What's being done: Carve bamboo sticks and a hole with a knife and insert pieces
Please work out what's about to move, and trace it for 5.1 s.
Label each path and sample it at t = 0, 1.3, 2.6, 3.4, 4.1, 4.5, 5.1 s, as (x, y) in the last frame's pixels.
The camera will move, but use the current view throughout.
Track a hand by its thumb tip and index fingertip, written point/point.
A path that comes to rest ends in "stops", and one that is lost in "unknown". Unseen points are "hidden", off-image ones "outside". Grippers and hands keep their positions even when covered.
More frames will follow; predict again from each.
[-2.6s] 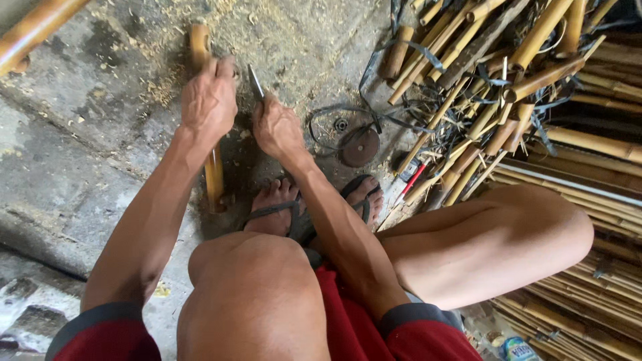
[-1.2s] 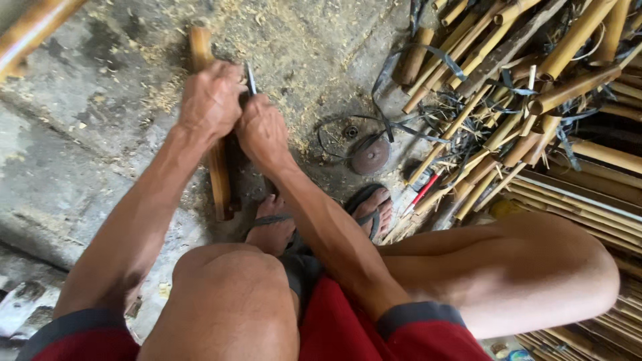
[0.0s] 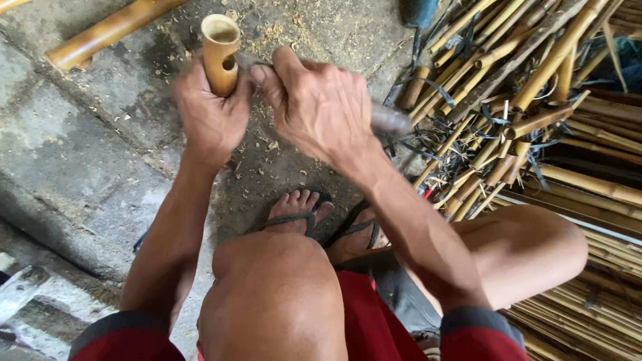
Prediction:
bamboo tube with a carved side hole: (222, 76) (236, 81) (241, 87) (225, 155) (242, 167) (242, 169) (245, 172)
carving knife with a long dark handle: (379, 118) (395, 103) (394, 112) (384, 117) (376, 121) (381, 81) (396, 110)
left hand: (255, 66)/(243, 62) (259, 73)/(243, 85) (263, 72)/(245, 84) (237, 69)/(229, 94) (255, 81)/(242, 93) (257, 97)/(248, 99) (262, 90)/(257, 95)
right hand: (260, 75)/(288, 92) (264, 80)/(296, 86) (266, 73)/(288, 108) (250, 60)/(265, 78) (244, 48)/(265, 63) (251, 57)/(265, 46) (259, 57)/(275, 60)

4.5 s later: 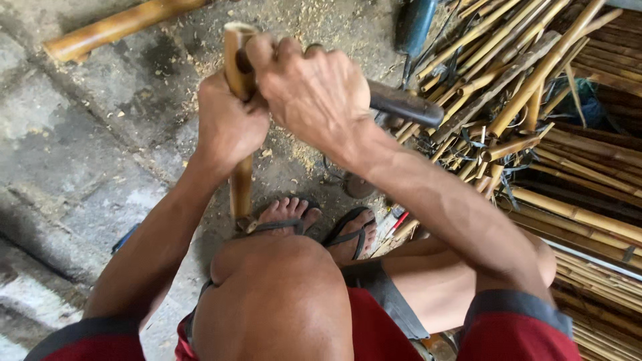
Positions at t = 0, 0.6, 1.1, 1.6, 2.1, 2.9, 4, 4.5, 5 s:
bamboo tube with a carved side hole: (241, 172) (244, 174) (244, 87) (257, 164) (231, 169) (227, 123) (232, 145) stops
carving knife with a long dark handle: (381, 98) (394, 125) (382, 117) (261, 66) (378, 115) (252, 52) (237, 52) (260, 77) (262, 77)
left hand: (259, 104)/(253, 105) (267, 98)/(262, 102) (273, 99)/(273, 88) (272, 90)/(262, 97) (259, 100)/(260, 101) (245, 56)/(237, 51) (246, 64)/(240, 51) (254, 60)/(246, 65) (249, 62)/(248, 71)
right hand: (263, 67)/(277, 58) (274, 67)/(286, 71) (265, 74)/(291, 56) (272, 68)/(278, 81) (286, 94)/(278, 75) (264, 84)/(263, 36) (263, 82)/(254, 41) (265, 84)/(248, 78) (261, 85)/(260, 98)

